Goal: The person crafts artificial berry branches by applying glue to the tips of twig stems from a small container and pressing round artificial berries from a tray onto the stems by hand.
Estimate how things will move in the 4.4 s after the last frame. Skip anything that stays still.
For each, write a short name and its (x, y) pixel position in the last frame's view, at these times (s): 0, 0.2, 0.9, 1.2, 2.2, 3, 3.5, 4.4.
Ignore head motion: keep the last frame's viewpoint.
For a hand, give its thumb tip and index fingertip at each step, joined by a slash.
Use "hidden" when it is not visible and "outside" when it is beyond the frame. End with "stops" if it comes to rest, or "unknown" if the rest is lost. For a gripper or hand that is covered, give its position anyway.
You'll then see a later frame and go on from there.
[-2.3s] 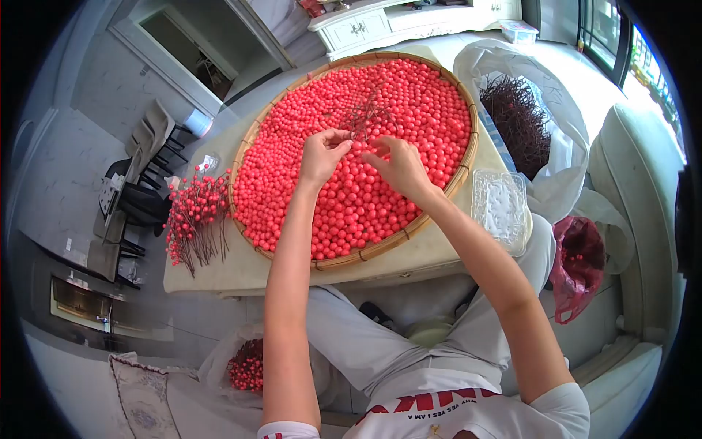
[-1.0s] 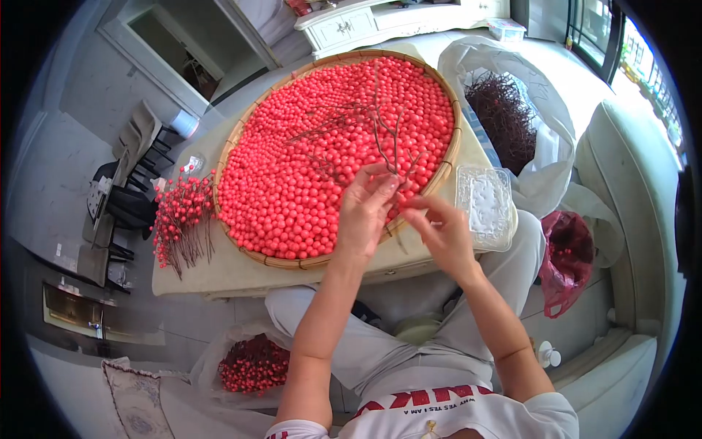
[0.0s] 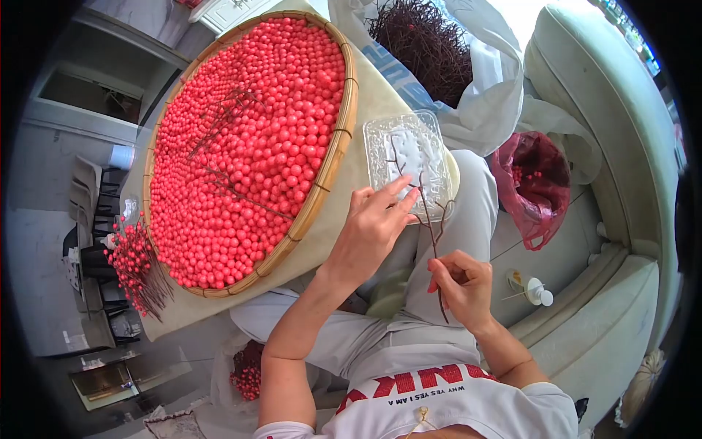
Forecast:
brown branching twig stem: (429, 223) (430, 222) (431, 213) (432, 213) (425, 197) (440, 197) (444, 201) (450, 207)
left hand: (410, 220)/(420, 194) (409, 219)/(419, 193) (405, 206)/(417, 178) (410, 212)/(417, 185) (395, 191)/(419, 176) (412, 191)/(424, 170) (418, 210)/(434, 189) (397, 201)/(420, 188)
right hand: (434, 265)/(434, 277) (434, 262)/(434, 274) (438, 248)/(435, 262) (443, 255)/(442, 270) (440, 218)/(448, 227) (450, 232)/(452, 241) unknown

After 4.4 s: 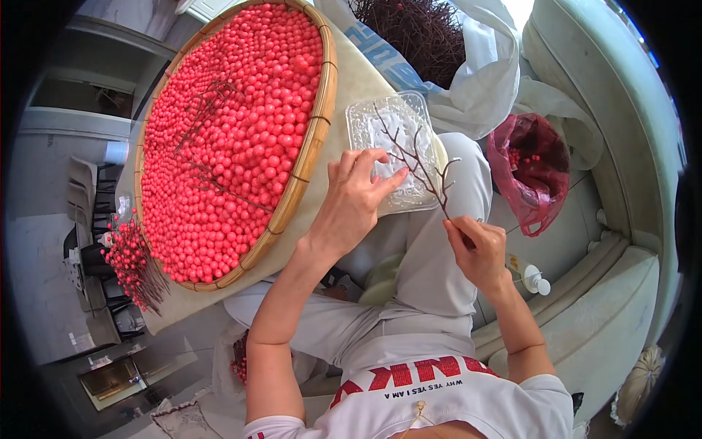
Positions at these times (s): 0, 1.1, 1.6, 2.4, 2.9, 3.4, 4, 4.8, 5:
brown branching twig stem: (437, 195) (427, 211) (221, 261) (200, 293) (205, 298) (210, 301) (205, 294) (209, 296) (213, 293)
red artificial berry: hidden hidden hidden (226, 209) (198, 258) (194, 256) (206, 296) (216, 302) (219, 299)
left hand: (379, 190)/(403, 176) (370, 204)/(389, 188) (216, 279)/(208, 261) (195, 305)/(198, 297) (202, 309)/(205, 305) (210, 317)/(214, 313) (208, 304)/(206, 296) (217, 303)/(214, 301) (221, 301)/(217, 298)
right hand: (450, 226)/(455, 234) (430, 249)/(436, 257) (263, 282)/(260, 283) (228, 211)/(220, 204) (206, 265)/(197, 253) (198, 263)/(192, 248) (213, 302)/(199, 290) (227, 308)/(206, 298) (230, 305)/(208, 295)

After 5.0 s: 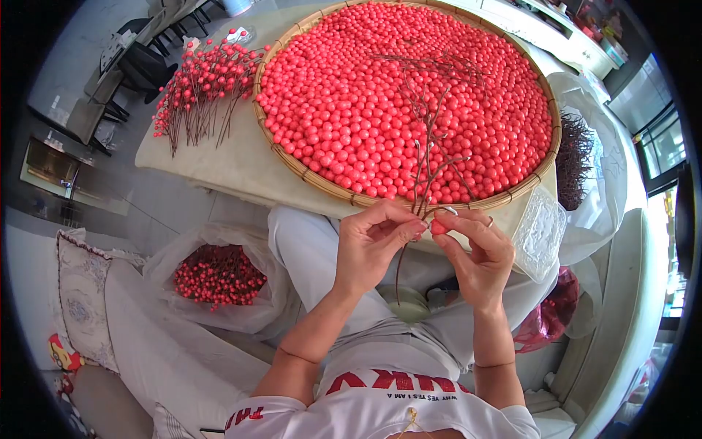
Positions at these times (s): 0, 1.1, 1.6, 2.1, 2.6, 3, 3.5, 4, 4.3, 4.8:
brown branching twig stem: (416, 213) (377, 203) (383, 206) (399, 215) (367, 195) (372, 186) (382, 191) (390, 195) (396, 183) (371, 208)
red artificial berry: (438, 227) (372, 217) (374, 223) (390, 232) (385, 203) (390, 205) (404, 213) (393, 223) (387, 228) (377, 238)
red artificial berry: hidden (418, 183) (392, 197) (401, 206) (375, 182) (382, 183) hidden hidden hidden (353, 241)
red artificial berry: hidden hidden hidden hidden hidden (426, 180) (421, 205) (425, 212) (417, 202) (364, 211)
left hand: (418, 227)/(419, 221) (363, 207)/(361, 196) (364, 208)/(365, 198) (383, 214)/(385, 206) (373, 200)/(374, 188) (385, 200)/(385, 189) (395, 208)/(395, 199) (411, 215)/(411, 204) (405, 207)/(405, 194) (360, 198)/(359, 179)
right hand: (435, 241)/(438, 215) (422, 185)/(425, 173) (400, 208)/(399, 190) (410, 218)/(406, 200) (444, 182)/(443, 173) (431, 182)/(430, 177) (424, 218)/(427, 203) (429, 224)/(432, 208) (427, 226)/(430, 211) (408, 248)/(407, 240)

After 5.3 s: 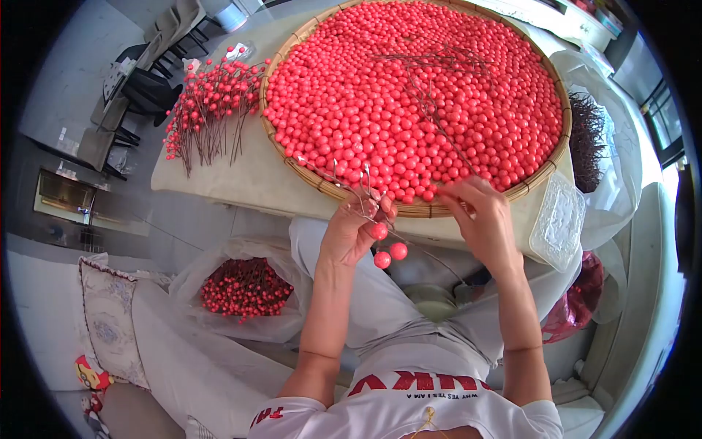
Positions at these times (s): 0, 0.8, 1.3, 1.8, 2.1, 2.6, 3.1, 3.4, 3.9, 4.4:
brown branching twig stem: (384, 227) (394, 221) (402, 219) (372, 238) (380, 235) (389, 240) (389, 243) (390, 244) (395, 245) (384, 239)
red artificial berry: (398, 251) (419, 256) (425, 254) (371, 265) (368, 258) (382, 269) (382, 271) (381, 273) (386, 273) (380, 264)
red artificial berry: (382, 259) (421, 269) (426, 265) (345, 267) (342, 255) (357, 266) (355, 270) (355, 270) (363, 268) (358, 260)
red artificial berry: (378, 230) (406, 241) (413, 237) (359, 240) (361, 234) (378, 245) (376, 246) (378, 247) (386, 247) (375, 238)
red artificial berry: (440, 191) (399, 215) (406, 216) (366, 219) (371, 216) (390, 226) (388, 226) (392, 228) (402, 229) (388, 219)
red artificial berry: hidden hidden hidden (433, 151) (418, 182) (417, 195) (422, 210) (421, 215) (417, 219) (404, 212)
left hand: (377, 218)/(372, 195) (384, 217)/(388, 207) (393, 213)/(396, 199) (370, 216)/(368, 207) (376, 219)/(376, 202) (389, 223)/(395, 203) (387, 220)/(392, 204) (392, 222)/(397, 211) (400, 223)/(402, 219) (383, 208)/(387, 200)
right hand: (446, 202)/(445, 197) (412, 229)/(406, 212) (424, 222)/(415, 206) (433, 154)/(430, 143) (427, 184)/(425, 170) (417, 195)/(414, 176) (426, 217)/(422, 197) (424, 223)/(423, 204) (421, 227)/(419, 215) (418, 167)/(415, 158)

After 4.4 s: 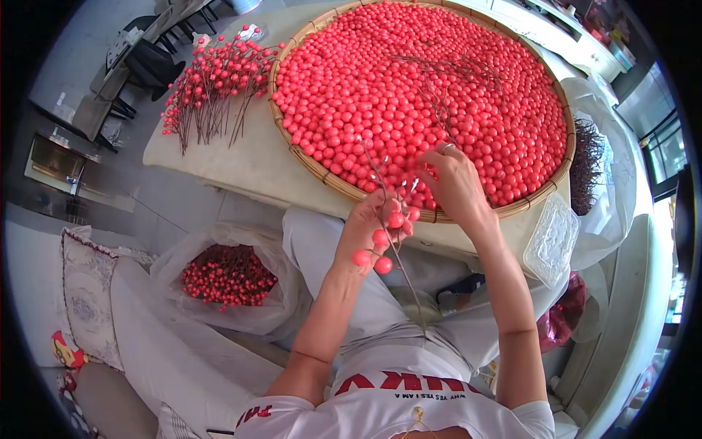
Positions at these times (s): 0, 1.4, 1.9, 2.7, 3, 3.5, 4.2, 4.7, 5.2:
brown branching twig stem: (389, 239) (382, 231) (390, 229) (365, 234) (370, 233) (378, 234) (388, 244) (392, 246) (394, 246)
red artificial berry: (383, 264) (373, 266) (379, 261) (345, 250) (353, 260) (357, 252) (375, 281) stops
red artificial berry: (361, 258) (372, 257) (383, 246) (325, 229) (331, 245) (338, 229) (356, 280) (360, 277) (361, 268)
red artificial berry: (381, 237) (385, 239) (393, 234) (354, 223) (359, 235) (368, 226) (379, 261) (384, 260) (386, 257)
red artificial berry: (396, 219) hidden hidden (376, 213) (381, 223) (390, 218) (401, 247) stops
red artificial berry: (412, 214) (402, 230) (409, 228) (401, 220) (405, 224) (413, 225) (420, 238) (419, 245) (421, 249)
red artificial berry: hidden (430, 202) (430, 205) (402, 188) (403, 192) (417, 191) (426, 216) stops
red artificial berry: hidden hidden hidden (433, 195) (429, 182) (437, 195) (440, 212) (440, 219) (438, 219)
left hand: (392, 208)/(397, 200) (402, 209)/(408, 202) (409, 210)/(416, 202) (379, 195)/(391, 188) (382, 197)/(398, 190) (391, 201)/(405, 198) (417, 219)/(423, 220) (418, 223)/(423, 223) (425, 225)/(432, 223)
right hand: (426, 171)/(425, 162) (435, 212)/(433, 196) (438, 213)/(435, 199) (440, 198)/(436, 187) (436, 184)/(435, 176) (442, 208)/(440, 191) (443, 221)/(443, 206) (444, 228)/(442, 214) (441, 230)/(439, 214)

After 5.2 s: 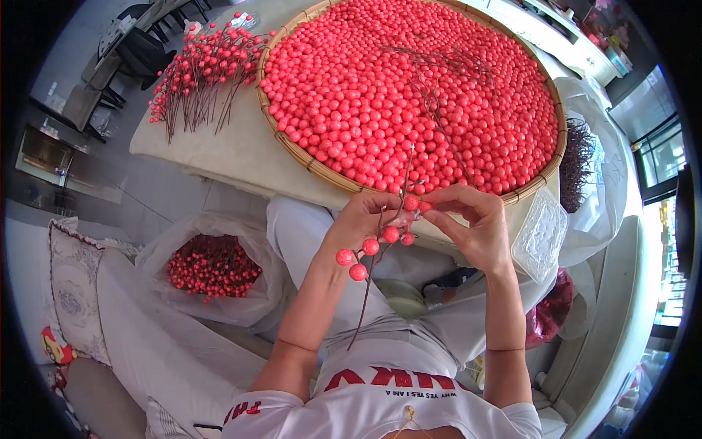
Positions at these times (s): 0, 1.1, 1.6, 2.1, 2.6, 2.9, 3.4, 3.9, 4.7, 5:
brown branching twig stem: (380, 235) (393, 206) (371, 194) (380, 198) (396, 208) (399, 205) (399, 199) (403, 194) (397, 194) (386, 188)
red artificial berry: (358, 272) (384, 237) (361, 224) (370, 232) (386, 248) (386, 246) (423, 240) (441, 241) (425, 233) (428, 218)
red artificial berry: (344, 257) (367, 232) (338, 217) (347, 224) (367, 247) (374, 251) (412, 236) (425, 238) (413, 227) (414, 214)
red artificial berry: (371, 246) (383, 213) (360, 199) (370, 207) (387, 224) (387, 223) (409, 214) (420, 219) (409, 210) (405, 203)
red artificial berry: (391, 234) (398, 198) (374, 183) (387, 190) (407, 207) (406, 207) hidden hidden hidden hidden
red artificial berry: (407, 238) (417, 191) (394, 181) hidden hidden hidden hidden hidden hidden hidden
red artificial berry: (410, 203) (414, 168) (383, 151) hidden hidden hidden hidden hidden hidden hidden
red artificial berry: (424, 207) (429, 166) (399, 145) hidden hidden hidden hidden hidden hidden hidden
red artificial berry: hidden hidden hidden (434, 170) (412, 162) (415, 169) (441, 182) (445, 187) (429, 183) (420, 174)
left hand: (411, 214)/(418, 212) (378, 190)/(386, 179) (354, 173)/(359, 164) (366, 177)/(370, 170) (391, 194)/(392, 186) (398, 197)/(397, 191) (406, 194)/(411, 180) (417, 198)/(430, 185) (392, 178)/(389, 162) (377, 175)/(375, 160)
right hand: (428, 219)/(426, 202) (437, 176)/(435, 159) (425, 149)/(425, 142) (437, 181)/(440, 162) (422, 173)/(423, 155) (422, 182)/(425, 165) (442, 199)/(446, 176) (446, 199)/(449, 179) (435, 198)/(434, 178) (447, 178)/(446, 163)

